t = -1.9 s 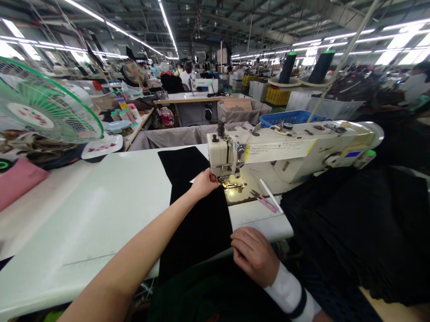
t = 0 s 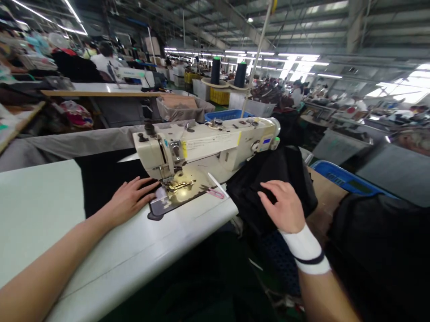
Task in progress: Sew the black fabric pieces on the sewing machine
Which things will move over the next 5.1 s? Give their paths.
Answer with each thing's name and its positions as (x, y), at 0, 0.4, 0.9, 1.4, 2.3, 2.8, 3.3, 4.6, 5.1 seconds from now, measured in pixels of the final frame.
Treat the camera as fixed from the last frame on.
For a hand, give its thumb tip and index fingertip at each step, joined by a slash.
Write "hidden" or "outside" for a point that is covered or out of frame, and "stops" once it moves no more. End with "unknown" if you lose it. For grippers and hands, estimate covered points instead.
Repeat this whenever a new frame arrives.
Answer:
black fabric piece: (114, 183) (101, 192) stops
black fabric piece: hidden hidden hidden hidden (111, 268) (132, 266) (146, 264) (139, 264) (146, 257)
left hand: (152, 194)/(157, 185) (184, 222)/(188, 217) (278, 213)/(276, 194) (281, 209)/(275, 186) (91, 190)/(94, 189) unknown
right hand: (261, 192)/(259, 186) (269, 198)/(268, 201) unknown

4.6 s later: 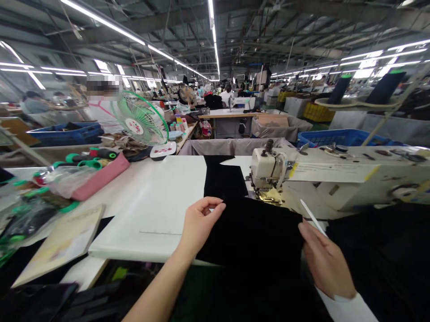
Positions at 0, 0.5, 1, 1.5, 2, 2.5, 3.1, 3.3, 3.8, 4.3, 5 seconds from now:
black fabric piece: (252, 240) (256, 238) (257, 236) (248, 230) (249, 232) (232, 234) (236, 236) (237, 235) (236, 230) (237, 210) (235, 183)
left hand: (226, 205)/(223, 205) (222, 200)/(219, 201) (221, 203)/(218, 204) (220, 198)/(205, 202) (219, 202)/(202, 205) (212, 176)/(192, 182) (255, 199)/(253, 199) (254, 196)/(252, 196) (254, 191)/(251, 192) (261, 247)/(272, 245) (253, 207)/(260, 207)

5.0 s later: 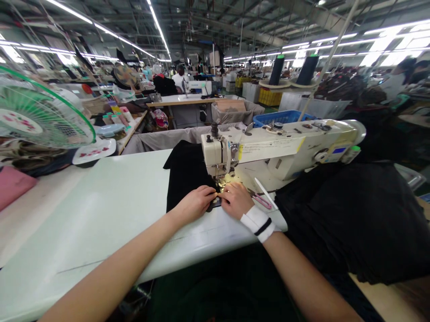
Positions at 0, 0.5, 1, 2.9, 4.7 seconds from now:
black fabric piece: (190, 179) (183, 171) hidden (168, 167) (168, 167)
black fabric piece: hidden hidden hidden (315, 282) (192, 252)
left hand: (210, 200)/(218, 198) (212, 188)/(216, 183) unknown
right hand: (222, 197)/(217, 197) (244, 220)/(238, 215) (356, 231)/(350, 230) (332, 221)/(323, 208) (242, 278)/(234, 278)

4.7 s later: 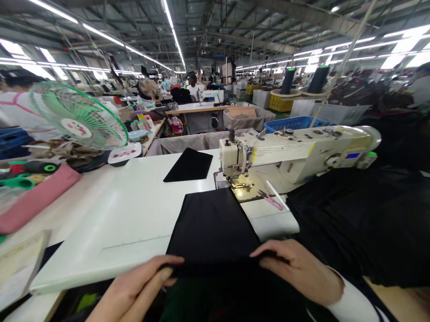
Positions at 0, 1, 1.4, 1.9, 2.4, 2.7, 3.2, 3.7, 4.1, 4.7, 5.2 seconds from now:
black fabric piece: (214, 234) (204, 227) (208, 226) (210, 229) (208, 234) (206, 232) (212, 226) (207, 225) (206, 229) (213, 220) (213, 219)
left hand: (172, 273)/(172, 269) (182, 203)/(181, 199) (179, 208)/(179, 202) (171, 209)/(171, 207) (171, 210)/(167, 215) (171, 209)/(160, 212) (173, 206)/(161, 209) (177, 193)/(166, 193) (226, 191)/(225, 188) (227, 184)/(226, 181) (227, 184)/(226, 179)
right hand: (256, 259)/(249, 259) (230, 204)/(228, 199) (238, 199)/(232, 195) (245, 197)/(246, 195) (248, 199)/(250, 195) (246, 200)/(247, 199) (250, 194)/(250, 194) (250, 205)/(254, 198) (241, 248)/(236, 248) (247, 234)/(242, 235) (251, 238)/(239, 232)

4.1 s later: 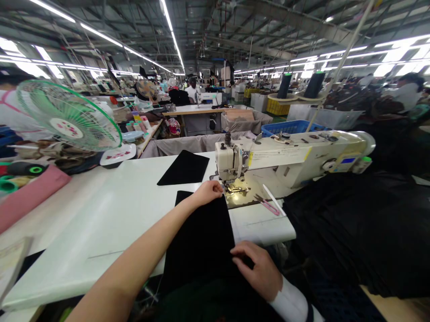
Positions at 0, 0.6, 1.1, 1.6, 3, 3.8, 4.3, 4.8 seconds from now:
black fabric piece: (200, 237) (208, 224) (209, 223) (207, 199) hidden (187, 177) stops
black fabric piece: hidden hidden hidden hidden hidden (371, 210) (394, 240) (304, 261)
left hand: (222, 195)/(221, 192) (223, 188)/(222, 185) (223, 188)/(222, 183) (224, 229)/(234, 223) unknown
right hand: (237, 257)/(231, 257) (243, 242)/(238, 243) (247, 246)/(234, 240) (241, 226)/(230, 223) (372, 249)/(372, 242) (399, 229)/(384, 230) (306, 195)/(309, 189) (313, 196)/(291, 194)

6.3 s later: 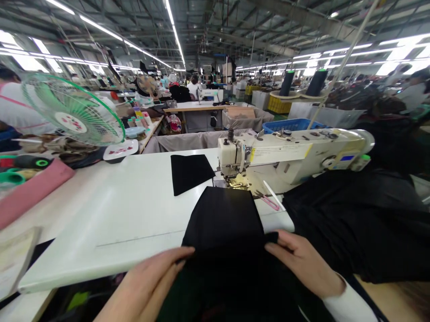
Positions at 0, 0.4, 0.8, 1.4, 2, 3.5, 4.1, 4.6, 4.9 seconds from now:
black fabric piece: (225, 228) (229, 214) (224, 217) (217, 237) (218, 233) (215, 224) stops
right hand: (264, 242)/(264, 251) (251, 200)/(251, 202) (250, 197)/(250, 199) (270, 215)/(270, 214) (263, 207)/(263, 206) (250, 201)/(252, 197) (255, 200)/(258, 197) (253, 195)/(254, 197) (253, 195)/(254, 197)

